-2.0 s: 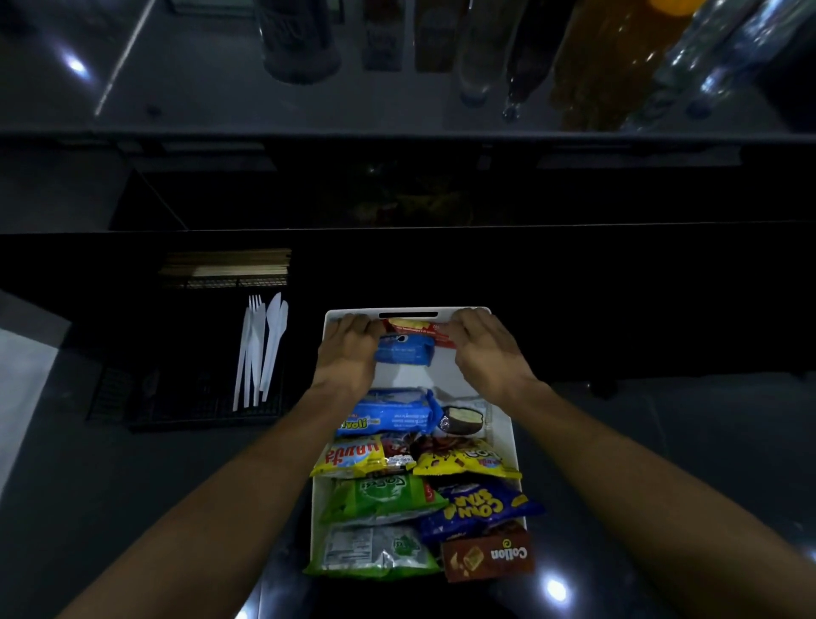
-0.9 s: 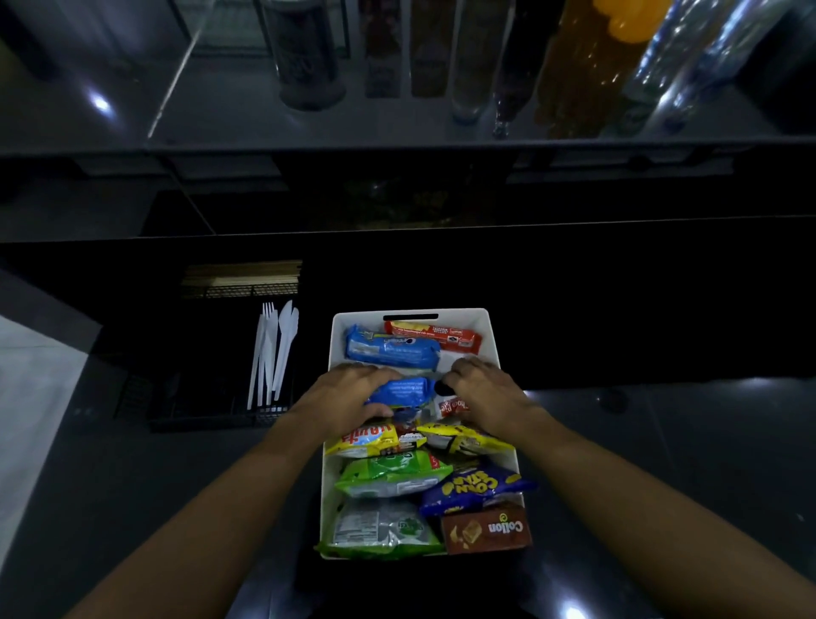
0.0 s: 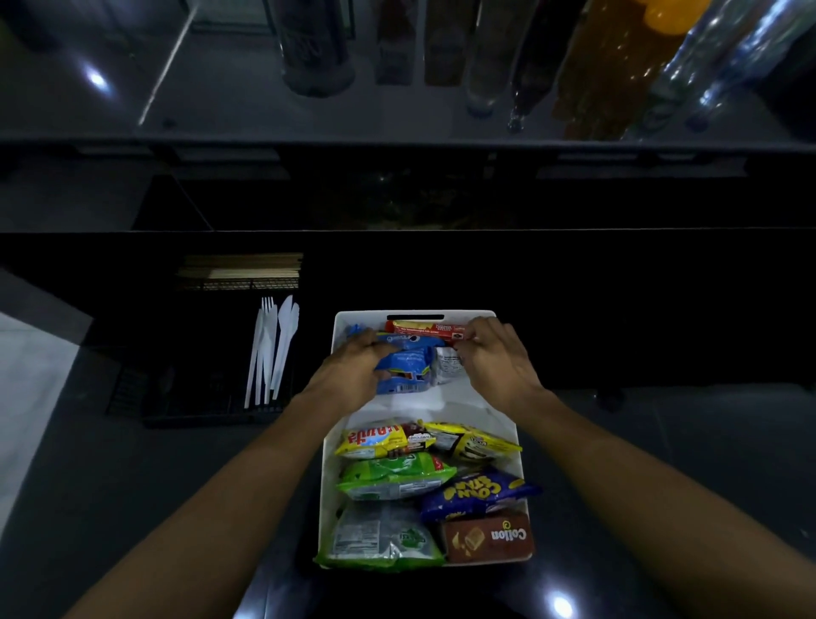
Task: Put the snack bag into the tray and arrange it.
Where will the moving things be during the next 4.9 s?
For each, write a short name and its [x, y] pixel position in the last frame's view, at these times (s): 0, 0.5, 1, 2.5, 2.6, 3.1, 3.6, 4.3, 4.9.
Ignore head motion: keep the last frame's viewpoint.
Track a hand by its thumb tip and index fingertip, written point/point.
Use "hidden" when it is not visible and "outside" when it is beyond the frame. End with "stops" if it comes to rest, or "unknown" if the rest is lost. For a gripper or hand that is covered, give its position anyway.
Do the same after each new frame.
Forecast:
blue snack packet with yellow logo: [399, 368] [400, 377] [380, 378] stops
yellow snack bag with red lettering: [385, 439] [385, 439] [391, 453] [395, 385] [396, 386] [382, 390] stops
yellow and brown snack bag: [471, 442] [471, 442] [454, 436] [439, 384] [440, 384] [456, 389] stops
green rice cracker bag: [395, 476] [395, 476] [395, 476] [395, 476] [395, 476] [375, 458] [388, 436] [383, 435] [373, 425]
purple Corn Star bag: [477, 493] [477, 493] [477, 493] [477, 493] [477, 493] [450, 482] [453, 452] [452, 431] [459, 441]
left hand: [387, 367]/[398, 337] [387, 387]/[389, 362] [402, 464]/[398, 423] [382, 391]/[400, 349] [388, 389]/[400, 343] [395, 442]/[386, 384] [378, 436]/[387, 387] [384, 446]/[388, 378] [400, 563]/[401, 496]
right hand: [474, 362]/[472, 350] [446, 401]/[444, 387] [463, 431]/[452, 401] [465, 388]/[444, 340] [465, 388]/[443, 340] [438, 421]/[442, 391] [463, 438]/[452, 403] [455, 423]/[448, 372] [454, 515]/[450, 478]

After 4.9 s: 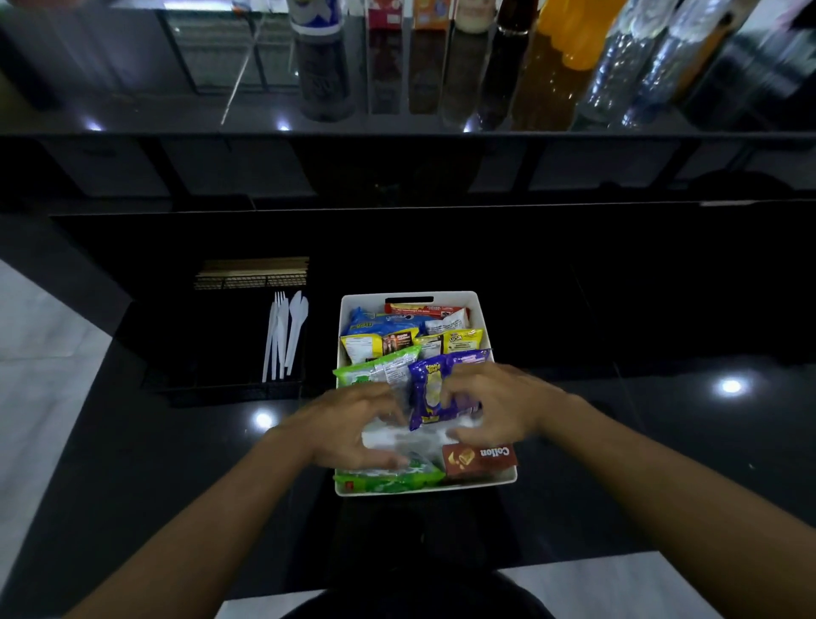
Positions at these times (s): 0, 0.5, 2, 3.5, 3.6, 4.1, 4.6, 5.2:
white plastic tray: [420, 388] [420, 388] [420, 389] [213, 534] [150, 496] outside outside [36, 37]
green rice cracker bag: [389, 473] [394, 444] [133, 76] stops
brown Collon box: [479, 458] [460, 429] [320, 88] stops
left hand: [408, 461]/[405, 422] [381, 448]/[396, 417] [327, 390]/[329, 379] outside/[25, 395] outside outside outside outside
right hand: [449, 429]/[445, 405] [462, 442]/[445, 413] [488, 385]/[495, 374] [419, 407]/[436, 421] [407, 320]/[425, 354] outside/[293, 13] outside/[194, 6] outside

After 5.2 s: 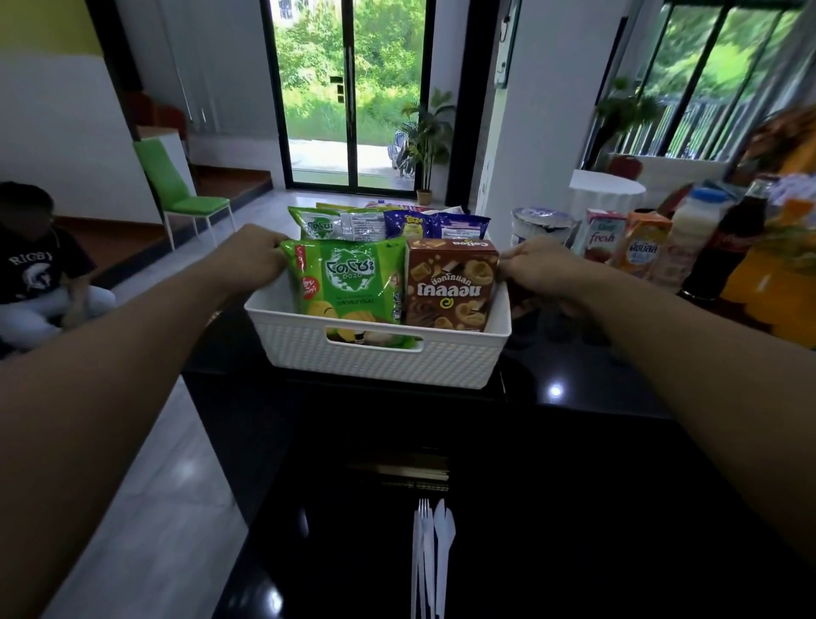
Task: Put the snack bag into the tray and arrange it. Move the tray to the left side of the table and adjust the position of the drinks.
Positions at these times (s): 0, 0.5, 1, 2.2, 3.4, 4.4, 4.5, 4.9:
white plastic tray: [380, 319] [385, 302] stops
green rice cracker bag: [347, 282] [347, 282] [349, 274] [380, 276] [357, 273] [378, 269] stops
brown Collon box: [450, 285] [450, 285] [445, 291] [466, 295] [449, 286] [625, 257] stops
blue and white instant food cup: [539, 234] [539, 234] [539, 234] [539, 234] [539, 234] [556, 253] [550, 253] [542, 258]
left hand: [278, 256]/[292, 266] [298, 164]/[311, 156] [341, 283]/[350, 221] [354, 259]/[397, 249] [371, 267]/[379, 215] [591, 232]/[577, 205] [591, 228]/[573, 200] [584, 237]/[567, 225]
right hand: [495, 272]/[486, 280] [490, 214]/[484, 191] [445, 274]/[432, 233] [483, 285]/[449, 248] [434, 275]/[449, 216] [673, 345]/[663, 327] [673, 345]/[663, 329] [671, 341]/[662, 322]

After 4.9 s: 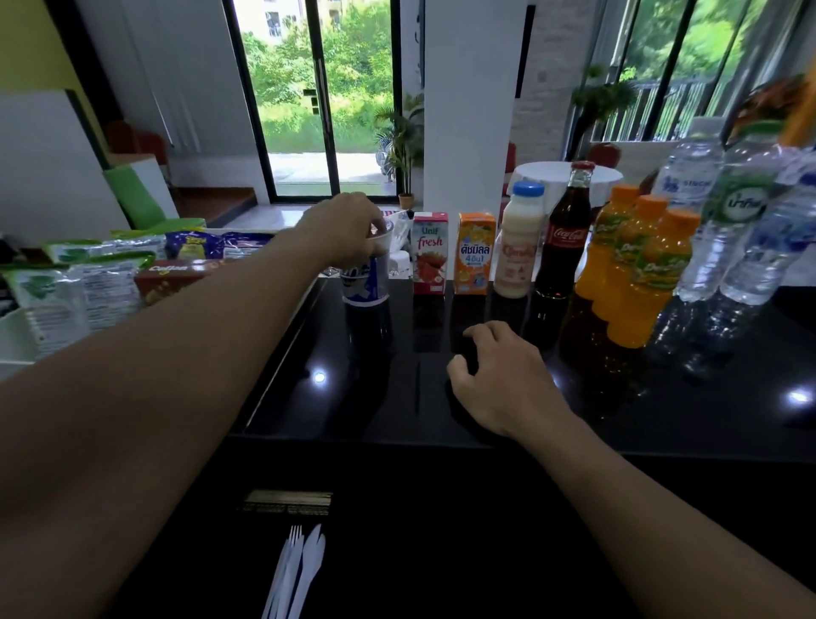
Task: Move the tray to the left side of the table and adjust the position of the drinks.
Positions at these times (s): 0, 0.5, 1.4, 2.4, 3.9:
left hand: [387, 244]/[380, 232] [379, 247]/[380, 222] [376, 248]/[389, 225] [398, 348]/[392, 326] [440, 215]/[436, 201]
right hand: [456, 352]/[468, 330] [455, 353]/[468, 328] [454, 352]/[466, 328] [455, 356]/[465, 334] [454, 223]/[465, 214]

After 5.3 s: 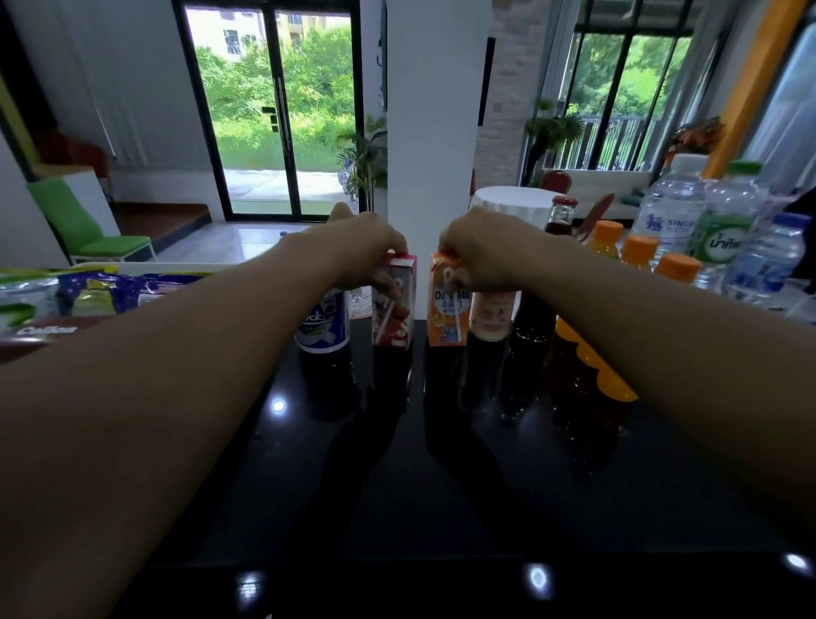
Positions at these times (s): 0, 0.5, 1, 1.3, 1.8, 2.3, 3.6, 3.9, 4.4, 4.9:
pink juice carton: [394, 301] [393, 299] [416, 300] stops
milk bottle with blue cap: [492, 306] [492, 306] [492, 306] [492, 306] [513, 281] [518, 282] [505, 282] stops
Coca-Cola glass bottle: [541, 291] [541, 291] [541, 291] [565, 271] [572, 276] [569, 277] [557, 277] stops
left hand: [404, 297]/[401, 268] [402, 293]/[391, 266] [414, 260]/[419, 214] [512, 216]/[508, 178] [525, 237]/[512, 211] [539, 234]/[518, 203] [537, 226]/[525, 197] [651, 390]/[604, 341] [652, 380]/[613, 342] [654, 388]/[615, 349]
right hand: [445, 287]/[452, 262] [437, 275]/[447, 247] [509, 200]/[498, 170] [565, 215]/[552, 200] [557, 204]/[569, 200] [556, 206]/[562, 195] [597, 188]/[592, 179] [644, 212]/[618, 200] [604, 226]/[596, 213] [614, 224]/[606, 211]

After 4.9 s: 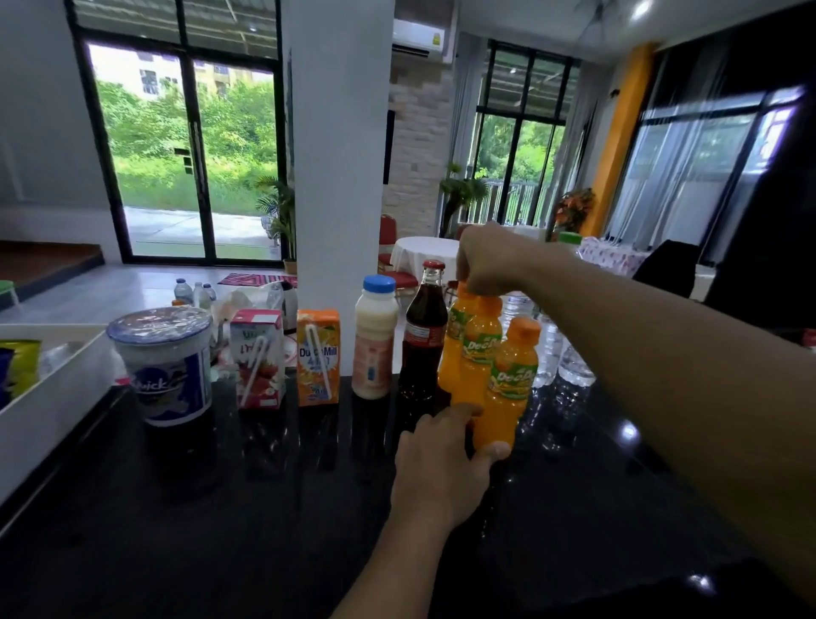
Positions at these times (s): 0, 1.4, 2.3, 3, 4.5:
left hand: [505, 438]/[476, 400] [513, 448]/[475, 405] [516, 449]/[474, 404] [530, 454]/[477, 410] [534, 230]/[527, 210]
right hand: [470, 284]/[465, 271] [471, 311]/[473, 300] [527, 332]/[504, 322] [499, 335]/[534, 326] [592, 244]/[570, 228]

